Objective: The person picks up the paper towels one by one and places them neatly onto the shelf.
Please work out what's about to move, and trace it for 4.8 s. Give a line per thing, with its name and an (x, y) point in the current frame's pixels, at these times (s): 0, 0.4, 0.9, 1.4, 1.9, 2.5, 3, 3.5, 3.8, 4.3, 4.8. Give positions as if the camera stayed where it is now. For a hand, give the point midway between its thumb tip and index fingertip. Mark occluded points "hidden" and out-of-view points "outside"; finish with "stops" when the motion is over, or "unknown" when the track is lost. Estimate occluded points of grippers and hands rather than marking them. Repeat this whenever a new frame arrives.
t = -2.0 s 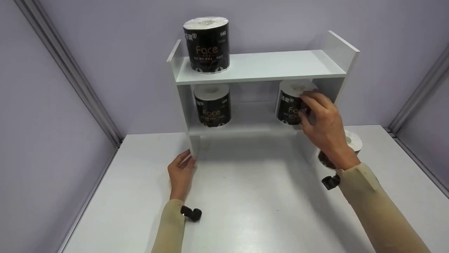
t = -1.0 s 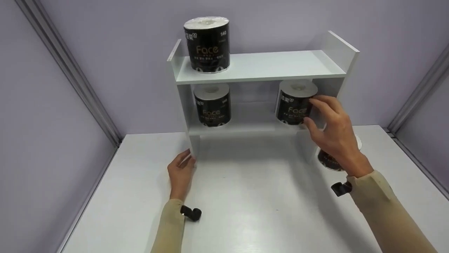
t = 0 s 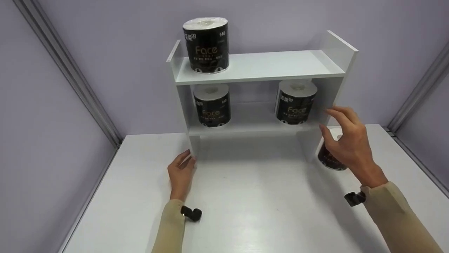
right hand: (322, 118) (326, 120) (331, 123) (338, 125) (340, 132) (340, 135) (336, 140) (334, 144) stops

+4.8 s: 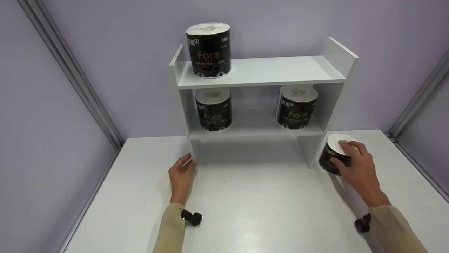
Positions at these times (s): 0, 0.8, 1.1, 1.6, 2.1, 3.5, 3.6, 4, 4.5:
right hand: (336, 151) (335, 151) (335, 150) (336, 149) (338, 151) (343, 151) stops

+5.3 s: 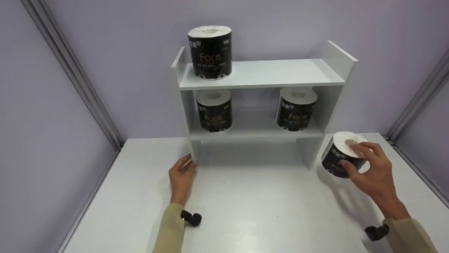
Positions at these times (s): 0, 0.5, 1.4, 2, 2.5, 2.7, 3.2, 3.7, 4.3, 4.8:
paper roll in black wrapper: (344, 155) (345, 154) (345, 152) (345, 152) (346, 151) (345, 151) (346, 151) (348, 150) (348, 148) (347, 145)
right hand: (345, 154) (345, 153) (346, 152) (347, 151) (348, 151) (347, 151) (348, 151) (350, 150) (350, 148) (350, 144)

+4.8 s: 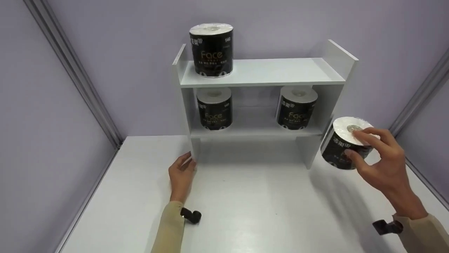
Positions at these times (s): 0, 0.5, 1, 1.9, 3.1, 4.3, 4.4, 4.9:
paper roll in black wrapper: (347, 143) (347, 140) (346, 139) (346, 131) (344, 120) (343, 104) stops
right hand: (349, 143) (350, 139) (348, 138) (350, 130) (349, 117) (349, 101) stops

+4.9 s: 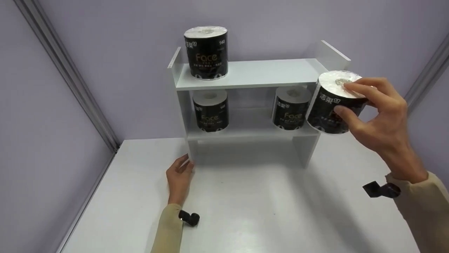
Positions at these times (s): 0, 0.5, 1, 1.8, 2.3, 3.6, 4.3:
paper roll in black wrapper: (335, 103) (332, 99) (332, 95) (337, 81) (339, 76) (333, 58) (325, 56)
right hand: (340, 98) (337, 94) (338, 90) (343, 75) (345, 68) (338, 49) (328, 45)

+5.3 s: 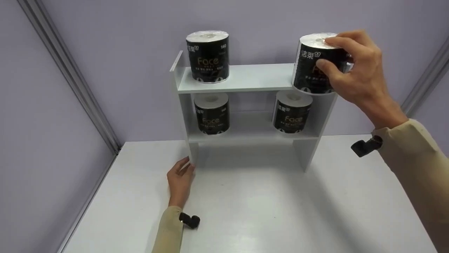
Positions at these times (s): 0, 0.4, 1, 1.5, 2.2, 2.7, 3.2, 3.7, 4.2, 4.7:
paper roll in black wrapper: hidden (318, 64) (318, 61) (315, 61) (313, 61) (313, 61) (313, 61) (313, 61) (311, 59) (310, 58)

